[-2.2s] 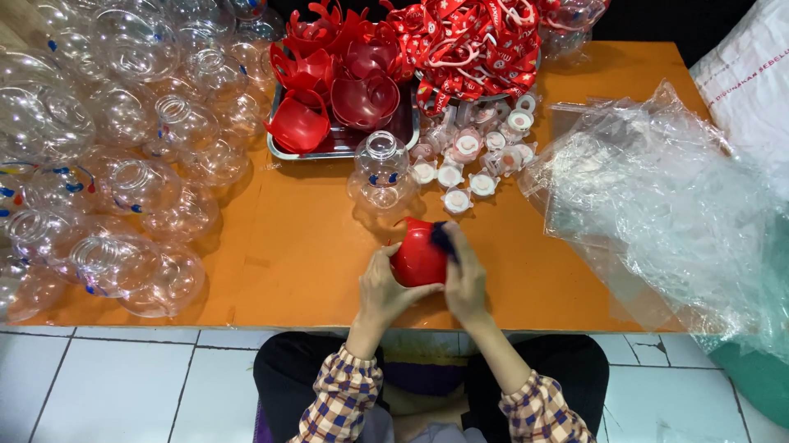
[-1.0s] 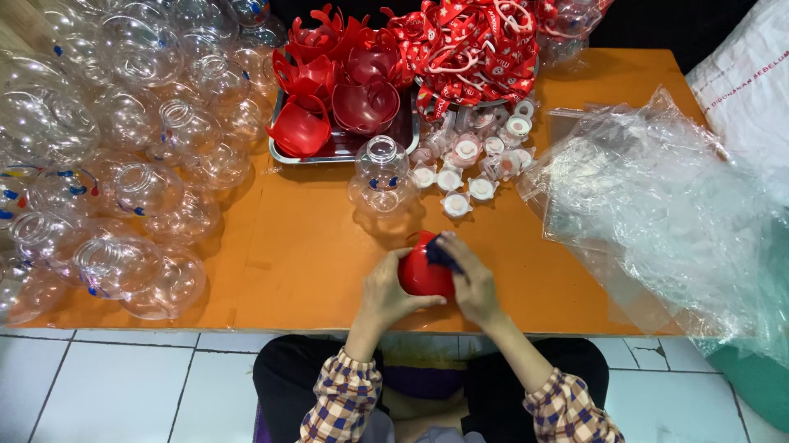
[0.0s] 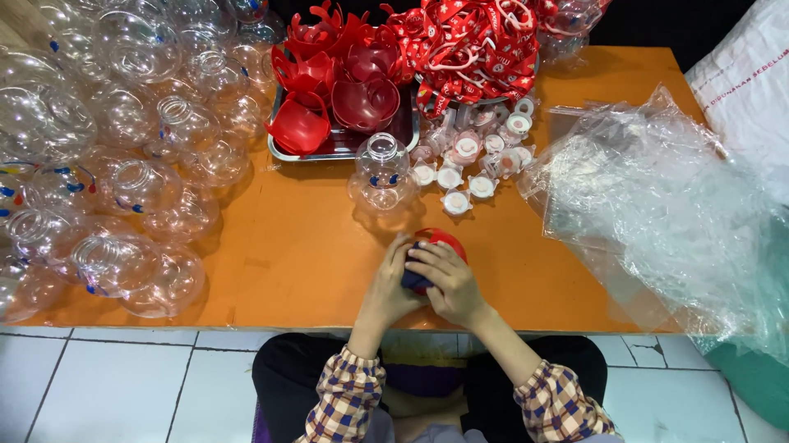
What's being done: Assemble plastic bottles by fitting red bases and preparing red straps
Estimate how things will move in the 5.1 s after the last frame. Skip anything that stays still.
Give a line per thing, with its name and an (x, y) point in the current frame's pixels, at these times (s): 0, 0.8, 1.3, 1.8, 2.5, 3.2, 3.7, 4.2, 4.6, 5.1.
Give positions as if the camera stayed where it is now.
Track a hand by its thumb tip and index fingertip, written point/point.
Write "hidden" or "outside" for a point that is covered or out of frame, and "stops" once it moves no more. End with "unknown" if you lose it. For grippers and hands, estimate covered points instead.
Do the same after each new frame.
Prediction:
red plastic bottle base: (439, 252) (441, 252) (431, 268) (434, 265) (431, 253) (435, 249) (424, 263) (429, 263) (425, 256) (434, 268)
dark blue cloth: (417, 269) (422, 270) (440, 253) (440, 249) (421, 273) (419, 283) (444, 253) (446, 238) (419, 266) (440, 238)
left hand: (425, 297)/(415, 248) (435, 301)/(422, 241) (445, 307)/(412, 233) (438, 296)/(419, 243) (432, 297)/(409, 241) (426, 289)/(412, 232) (415, 274)/(414, 246) (417, 267)/(417, 243) (420, 282)/(421, 255) (423, 271)/(421, 246)
right hand: (432, 278)/(405, 264) (436, 284)/(411, 266) (457, 261)/(435, 241) (458, 263)/(440, 239) (436, 289)/(413, 270) (430, 300)/(408, 280) (445, 274)/(446, 239) (456, 255)/(445, 231) (436, 282)/(411, 262) (454, 247)/(435, 227)

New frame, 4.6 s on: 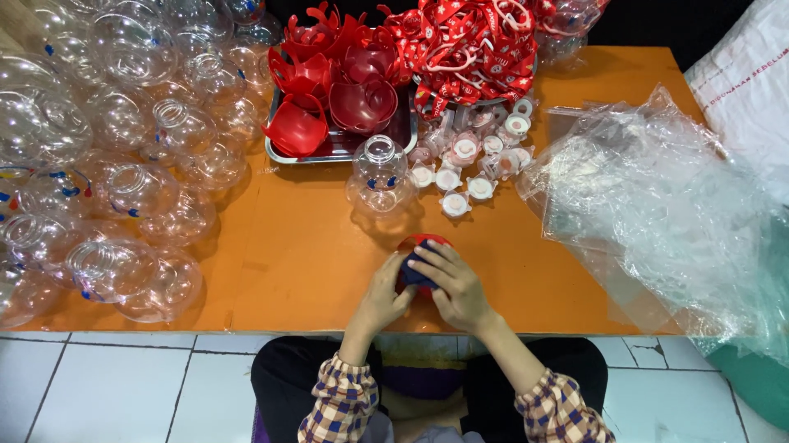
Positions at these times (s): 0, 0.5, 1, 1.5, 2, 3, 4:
red plastic bottle base: (424, 257) (433, 269) (436, 268) (429, 263) (429, 249) (430, 245) (430, 253)
dark blue cloth: (418, 267) (438, 239) (454, 251) (447, 250) (426, 283) (431, 264) (430, 268)
left hand: (418, 283)/(420, 256) (422, 273)/(420, 247) (444, 303)/(420, 242) (425, 284)/(411, 235) (401, 265)/(400, 236) (412, 273)/(400, 238) (413, 278)/(407, 242)
right hand: (435, 283)/(409, 263) (452, 247)/(433, 228) (468, 263)/(457, 238) (460, 273)/(448, 242) (432, 306)/(413, 284) (441, 289)/(426, 266) (443, 291)/(425, 271)

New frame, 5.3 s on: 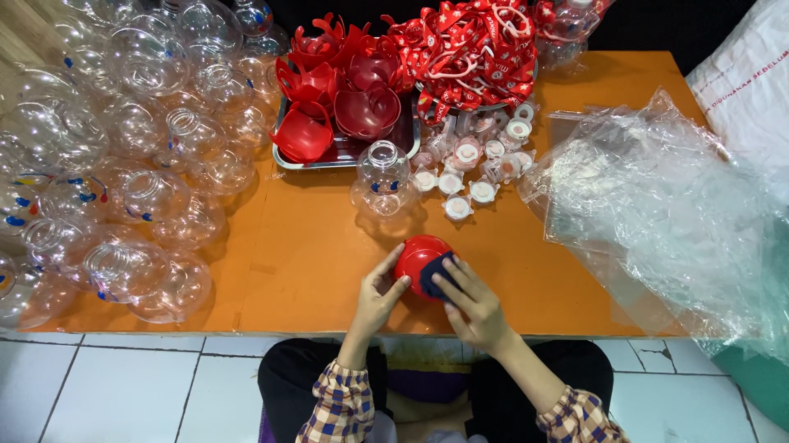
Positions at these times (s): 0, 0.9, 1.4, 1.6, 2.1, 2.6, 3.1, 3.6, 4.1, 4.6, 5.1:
red plastic bottle base: (423, 263) (426, 274) (424, 260) (422, 276) (428, 260) (431, 264) (422, 253) (446, 250) (488, 227) (470, 159) (452, 179)
dark blue cloth: (436, 276) (430, 242) (410, 273) (413, 256) (491, 221) (494, 192) stops
clear bottle with blue eyes: (383, 183) (383, 183) (383, 183) (383, 183) (383, 183) (383, 183) (383, 183) (383, 183) (383, 183) (405, 209) (422, 231)
left hand: (409, 278)/(402, 245) (417, 284)/(412, 253) (413, 287)/(415, 252) (413, 283)/(405, 250) (411, 280)/(393, 244) (412, 279)/(400, 248) (415, 274)/(402, 247) (426, 264)/(415, 245) (401, 223)/(341, 174) (409, 250)/(380, 187) (418, 268)/(401, 208)
right hand: (447, 301)/(433, 276) (445, 251)/(435, 238) (422, 293)/(405, 273) (430, 266)/(409, 250) (516, 223)/(514, 217) (489, 223)/(491, 195) (428, 303)/(426, 264) (464, 249)/(462, 230) (513, 234)/(502, 216) (494, 162)/(497, 148) (475, 172)/(478, 156)

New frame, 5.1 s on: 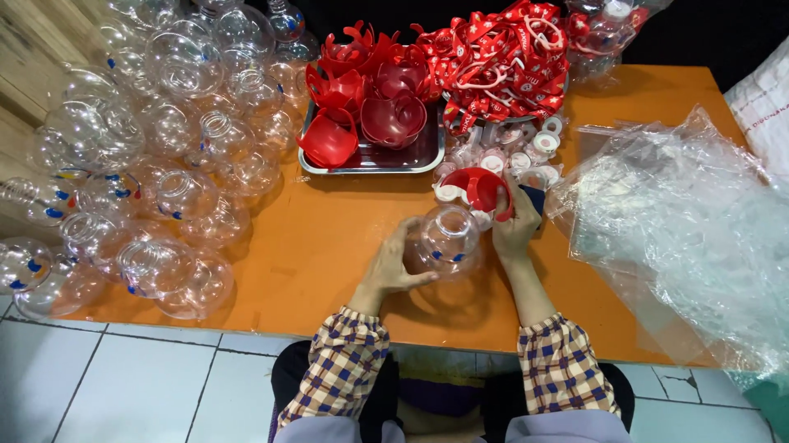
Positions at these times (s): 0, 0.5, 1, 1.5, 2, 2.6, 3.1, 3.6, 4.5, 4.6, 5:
red plastic bottle base: (477, 193) (479, 191) (455, 206) (446, 205) (439, 207) (439, 210) (418, 219) stops
clear bottle with blue eyes: (444, 244) (451, 252) stops
left hand: (438, 281)/(423, 219) (447, 296)/(429, 216) (447, 307)/(431, 217) (448, 303)/(440, 220) (446, 297)/(431, 215) (451, 297)/(432, 222) (447, 297)/(430, 228) (448, 300)/(427, 230) (445, 299)/(431, 235) (447, 299)/(433, 232) (449, 298)/(437, 232)
right hand: (501, 186)/(505, 171) (503, 186)/(507, 171) (462, 204)/(464, 187) (463, 202)/(458, 185) (457, 208)/(455, 183) (452, 213)/(459, 185) (459, 206)/(446, 200) (471, 201)/(444, 196) (491, 197)/(465, 196) (473, 209)/(455, 203) (487, 212)/(435, 206)

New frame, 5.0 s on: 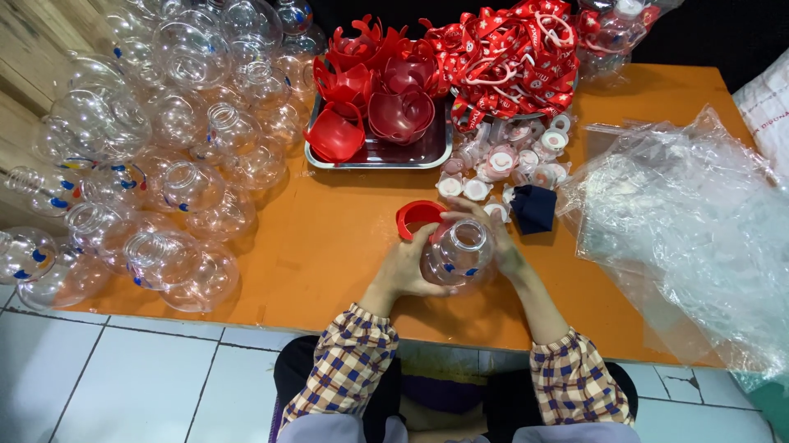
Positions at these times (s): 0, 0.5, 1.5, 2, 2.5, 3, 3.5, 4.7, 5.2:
red plastic bottle base: (423, 219) (427, 209) (440, 205) (443, 206) stops
left hand: (456, 294)/(445, 228) (459, 296)/(450, 226) (456, 292)/(427, 203) (455, 295)/(431, 206) (456, 299)/(440, 209) (457, 297)/(442, 216) (458, 293)/(446, 218) (467, 292)/(444, 213) (465, 292)/(438, 223)
right hand: (497, 208)/(444, 201) (487, 211)/(443, 215) (472, 212)/(461, 199) (473, 209)/(472, 212) (465, 216)/(465, 189) stops

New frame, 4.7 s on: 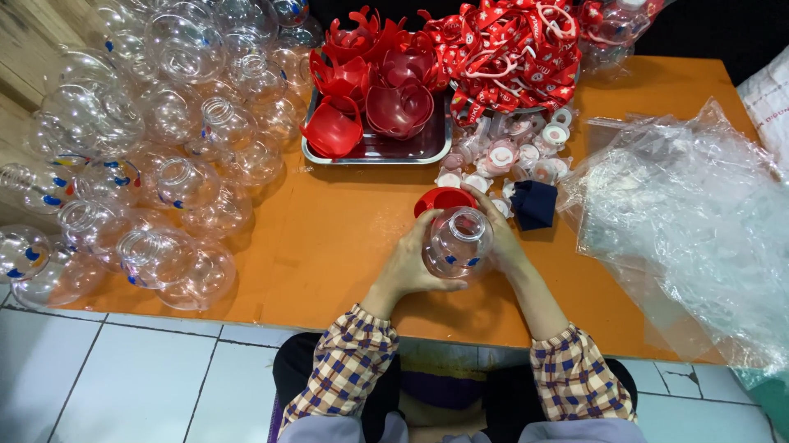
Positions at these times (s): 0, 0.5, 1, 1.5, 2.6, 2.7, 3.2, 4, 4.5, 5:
red plastic bottle base: (444, 204) (444, 207) (442, 209) (442, 222) (457, 247) (456, 247) (457, 247) (442, 227) (446, 227) (446, 222)
clear bottle with blue eyes: (457, 244) (456, 243) (452, 241) (452, 231) (464, 259) (464, 258) (461, 252) (447, 225) stops
left hand: (468, 289)/(444, 209) (465, 288)/(438, 219) (464, 282)/(432, 220) (463, 269)/(433, 227) (458, 302)/(430, 219) (460, 301)/(434, 220) (460, 305)/(449, 227) (460, 266)/(422, 211) stops
right hand: (464, 210)/(463, 182) (466, 213)/(465, 186) (470, 214)/(464, 189) (481, 216)/(464, 206) (479, 199)/(450, 207) (478, 201)/(450, 209) (480, 201)/(451, 209) (503, 211)/(494, 203) (489, 220)/(489, 210) (498, 207)/(505, 193)

